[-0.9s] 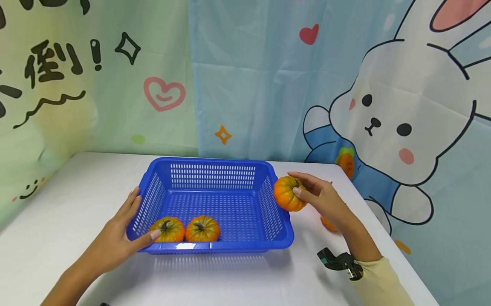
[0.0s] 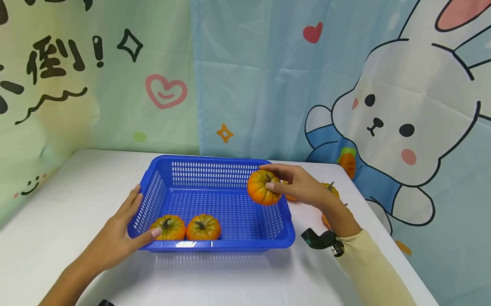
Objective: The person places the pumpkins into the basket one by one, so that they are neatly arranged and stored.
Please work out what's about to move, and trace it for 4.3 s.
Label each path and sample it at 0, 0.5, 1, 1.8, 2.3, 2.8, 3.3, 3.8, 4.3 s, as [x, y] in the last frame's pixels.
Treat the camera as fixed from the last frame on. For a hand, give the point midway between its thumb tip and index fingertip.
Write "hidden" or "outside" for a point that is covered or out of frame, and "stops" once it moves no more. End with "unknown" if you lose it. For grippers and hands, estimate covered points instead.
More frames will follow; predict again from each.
small orange pumpkin: [264, 188] [253, 188] [243, 192] [233, 213] [237, 223] [239, 229] stops
right hand: [269, 176] [257, 179] [246, 182] [235, 206] [238, 218] [239, 224] [239, 217] [234, 203] [239, 188]

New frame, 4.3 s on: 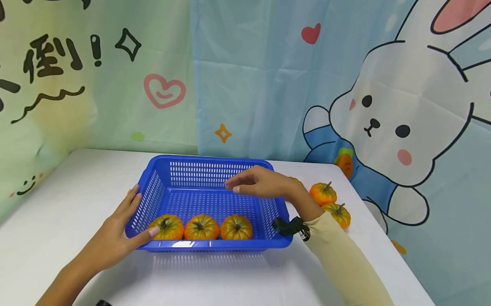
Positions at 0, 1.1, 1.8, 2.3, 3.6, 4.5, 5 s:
small orange pumpkin: [292, 189] [292, 189] [292, 189] [292, 188] [290, 182] [292, 167] [277, 159]
right hand: [237, 188] [284, 170] [300, 169] [298, 174] [296, 172] [300, 158] [280, 151]

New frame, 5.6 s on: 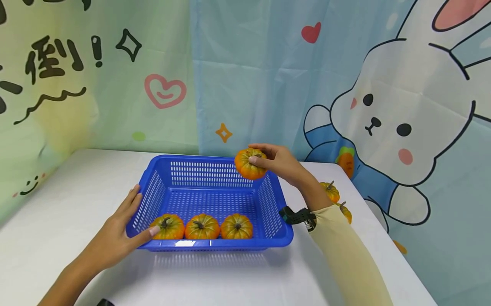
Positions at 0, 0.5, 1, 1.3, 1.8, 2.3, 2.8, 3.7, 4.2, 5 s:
small orange pumpkin: [251, 164] [236, 167] [217, 168] [207, 169] [195, 176] [182, 186] [175, 196] [176, 200] stops
right hand: [256, 154] [239, 158] [222, 158] [212, 160] [201, 167] [188, 177] [181, 187] [182, 191] [184, 194] [185, 184]

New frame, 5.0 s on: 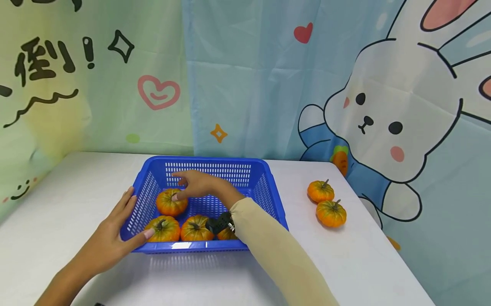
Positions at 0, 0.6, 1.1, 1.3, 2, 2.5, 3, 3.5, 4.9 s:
right hand: [180, 185] [184, 168] [199, 169] [204, 170] [229, 179] [248, 180] [258, 183] [273, 187] [351, 199]

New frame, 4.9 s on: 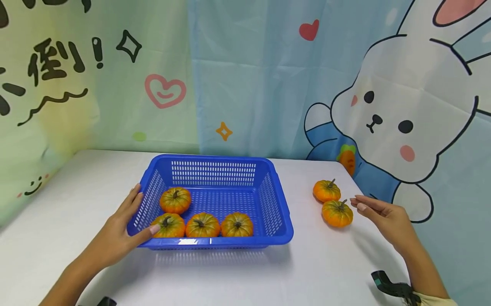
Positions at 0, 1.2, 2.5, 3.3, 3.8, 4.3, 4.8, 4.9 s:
small orange pumpkin: [337, 214] [335, 215] [319, 208] [304, 195] [293, 186] [283, 180] [265, 175] [261, 172]
right hand: [358, 199] [342, 203] [323, 195] [310, 182] [299, 174] [289, 169] [272, 162] [269, 160]

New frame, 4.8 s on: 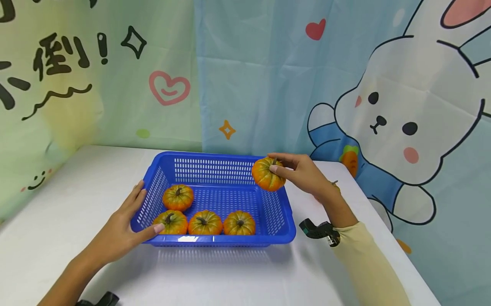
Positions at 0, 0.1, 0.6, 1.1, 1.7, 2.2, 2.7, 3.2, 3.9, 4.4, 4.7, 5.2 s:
small orange pumpkin: [269, 174] [265, 171] [248, 169] [228, 171] [217, 184] [212, 191] [207, 197] stops
right hand: [275, 162] [272, 159] [254, 157] [234, 161] [220, 175] [216, 182] [213, 187] [216, 192] [224, 172] [241, 160] [258, 157] [286, 159]

